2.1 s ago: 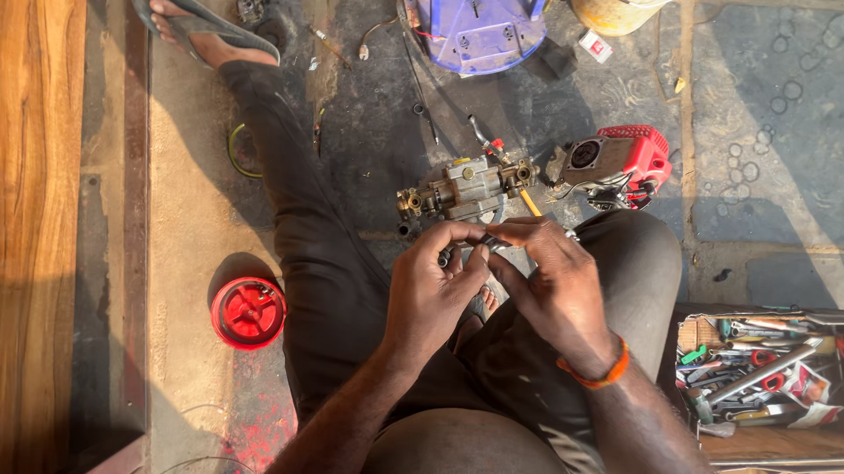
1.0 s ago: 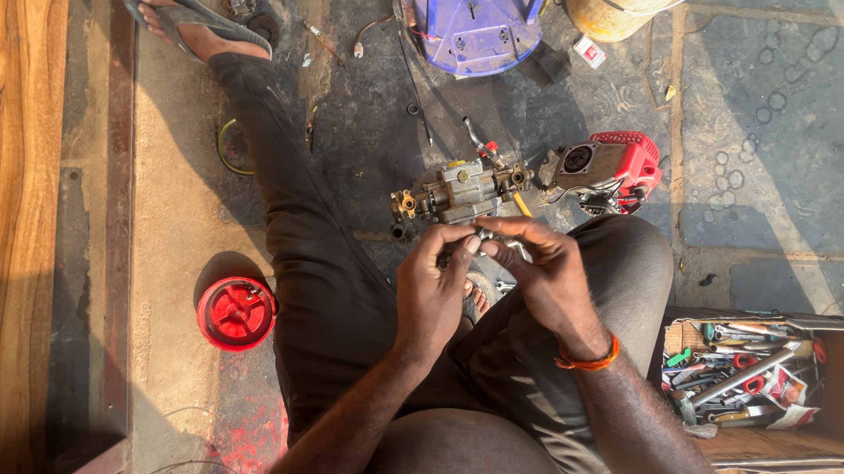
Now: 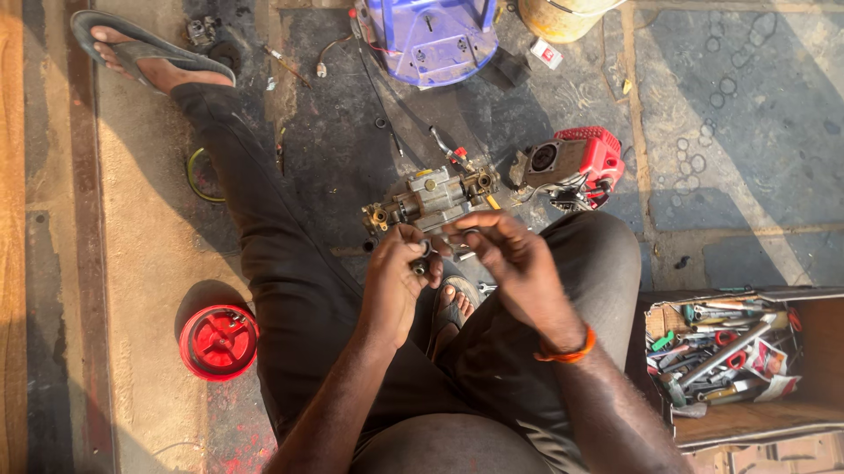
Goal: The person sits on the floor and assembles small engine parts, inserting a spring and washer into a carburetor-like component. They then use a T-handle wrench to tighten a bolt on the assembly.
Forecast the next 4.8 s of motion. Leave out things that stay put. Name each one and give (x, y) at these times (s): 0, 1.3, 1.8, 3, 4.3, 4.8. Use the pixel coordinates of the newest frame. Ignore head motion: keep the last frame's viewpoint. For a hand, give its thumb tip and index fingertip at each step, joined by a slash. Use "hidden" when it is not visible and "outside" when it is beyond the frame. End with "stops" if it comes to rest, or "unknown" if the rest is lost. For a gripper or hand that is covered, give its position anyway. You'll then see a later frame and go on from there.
small metal valve parts, springs and washers: (422, 258) (442, 262) (439, 268) (451, 254) (451, 250) (415, 258)
left hand: (417, 246)/(422, 244) (427, 233)/(454, 229) (430, 235)/(459, 235) (446, 249)/(452, 249) stops
right hand: (468, 243)/(456, 221) (463, 255)/(454, 235) (449, 269)/(440, 247) (456, 266)/(453, 242) (511, 241)/(501, 236) (520, 233)/(512, 233)

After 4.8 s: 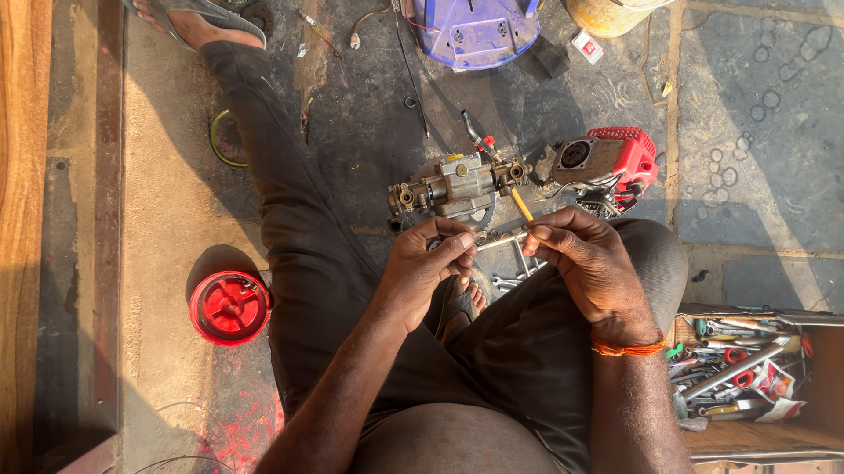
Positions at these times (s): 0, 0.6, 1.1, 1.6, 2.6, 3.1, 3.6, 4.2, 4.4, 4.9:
small metal valve parts, springs and washers: (438, 244) (444, 242) (458, 248) (457, 248) (463, 265) (451, 254) (452, 257) (474, 232) stops
left hand: (468, 237)/(469, 239) (474, 238)/(474, 239) (450, 226)/(473, 217) (449, 236)/(472, 217) (475, 236)/(492, 234) (456, 225)/(470, 222) (457, 222)/(466, 222) (458, 227)/(462, 225) (462, 229)/(467, 225) (470, 232)/(471, 224)
right hand: (548, 230)/(539, 228) (554, 227)/(543, 225) (512, 242)/(510, 222) (488, 255)/(492, 234) (484, 251)/(491, 231) (485, 248)/(487, 231) (460, 262)/(455, 241) (500, 243)/(491, 224) (495, 243)/(488, 225) (493, 243)/(487, 229)

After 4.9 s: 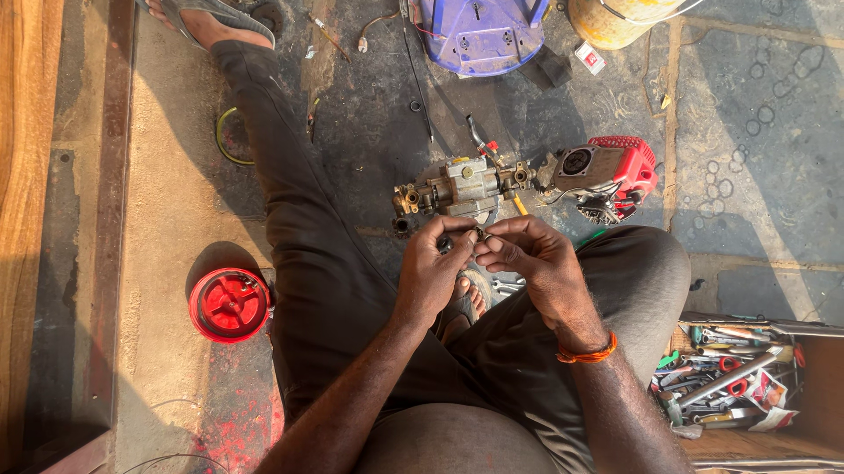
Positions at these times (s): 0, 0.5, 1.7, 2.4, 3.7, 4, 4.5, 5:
small metal valve parts, springs and washers: (480, 234) (481, 236) (488, 235) (453, 256) (472, 245) (473, 244) (473, 249) (471, 271)
left hand: (473, 234)/(474, 226) (475, 235)/(481, 224) (480, 246)/(487, 230) (454, 229)/(471, 224) (469, 242)/(485, 237) (465, 244)/(486, 231) (469, 233)/(486, 231) (474, 242)/(493, 240)
right hand: (496, 245)/(490, 231) (498, 243)/(495, 231) (501, 243)/(498, 233) (472, 265)/(469, 247) (482, 260)/(479, 238) (482, 267)/(477, 244) (485, 256)/(491, 241) (485, 260)/(488, 244)

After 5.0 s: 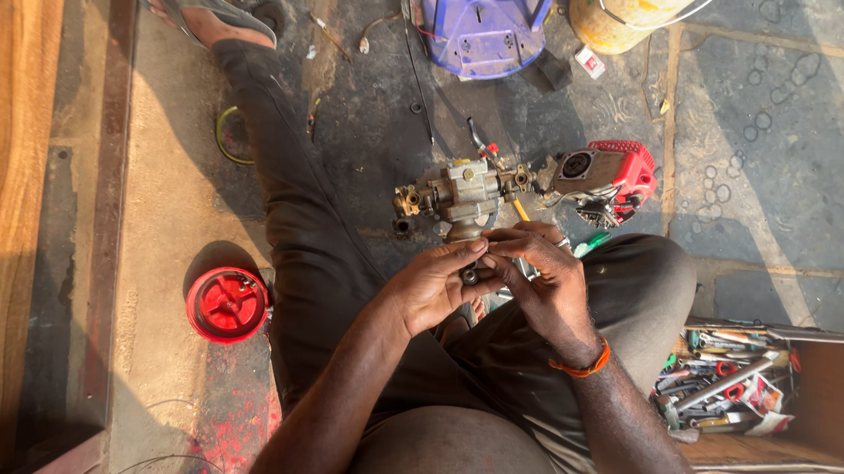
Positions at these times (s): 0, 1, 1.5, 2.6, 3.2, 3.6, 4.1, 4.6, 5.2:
small metal valve parts, springs and washers: (471, 273) (466, 257) (495, 245) (488, 247) (491, 258) (494, 247) (491, 233) (480, 259) (466, 257)
left hand: (474, 243)/(494, 242) (466, 224)/(484, 231) (486, 247)/(498, 256) (485, 255)/(485, 256) (487, 264)/(490, 250) (488, 257)/(486, 239) (492, 242)/(486, 227) (474, 239)/(492, 249) (454, 221)/(478, 228)
right hand: (485, 262)/(489, 246) (473, 273)/(474, 254) (504, 255)/(503, 240) (496, 259)/(496, 244) (502, 274)/(500, 258) (500, 263)/(505, 247) (499, 251)/(498, 233) (485, 271)/(487, 237) (486, 265)/(490, 232)

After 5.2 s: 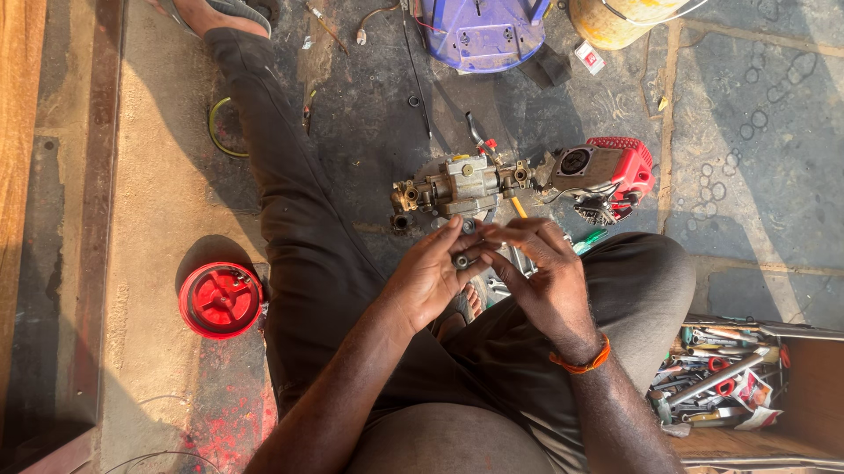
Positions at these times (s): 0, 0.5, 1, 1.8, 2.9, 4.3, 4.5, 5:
small metal valve parts, springs and washers: (464, 254) (400, 194) (394, 172) (409, 196) (478, 248) stops
left hand: (453, 217)/(476, 225) (391, 187)/(398, 184) (402, 173)/(392, 163) (413, 207)/(417, 190) (470, 251)/(471, 244) (466, 242)/(472, 241) (464, 246)/(470, 244) (470, 241)/(474, 243)
right hand: (484, 262)/(489, 229) (491, 258)/(492, 237) (536, 224)/(534, 212) (513, 231)/(516, 216) (478, 262)/(482, 237) (475, 261)/(477, 229) stops

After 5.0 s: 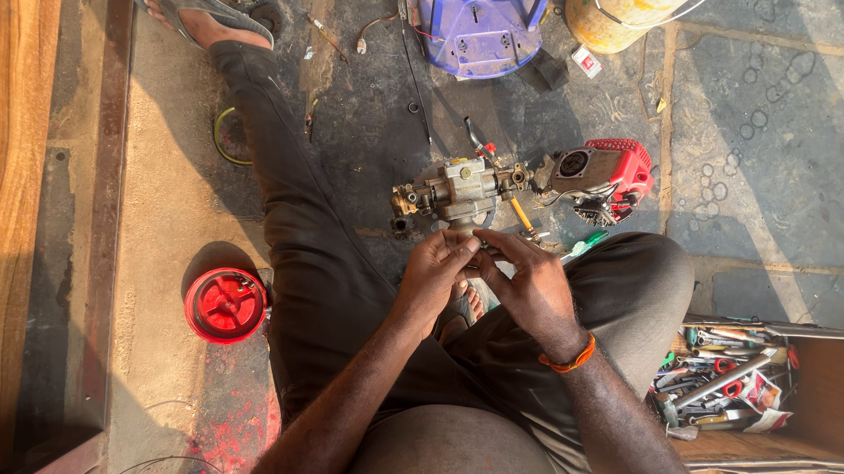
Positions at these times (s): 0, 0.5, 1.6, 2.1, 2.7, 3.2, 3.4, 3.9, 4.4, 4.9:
small metal valve parts, springs and washers: (480, 245) (460, 244) (460, 251) (474, 258) (476, 254) (477, 251) (476, 249) (460, 254) (490, 248) (487, 246)
left hand: (470, 243)/(474, 246) (445, 231)/(466, 228) (450, 232)/(475, 228) (468, 244)/(487, 243) (465, 245)/(486, 240) (459, 236)/(484, 232) (452, 227)/(483, 232) (434, 222)/(475, 232) (478, 247)/(486, 244) (474, 248)/(486, 239)
right hand: (478, 261)/(478, 229) (472, 265)/(469, 238) (469, 266)/(474, 235) (478, 262)/(480, 234) (479, 253)/(485, 244) (490, 246)/(498, 236) (491, 244)/(498, 230) (469, 276)/(467, 255) (494, 261)/(494, 239) (506, 257)/(498, 238)

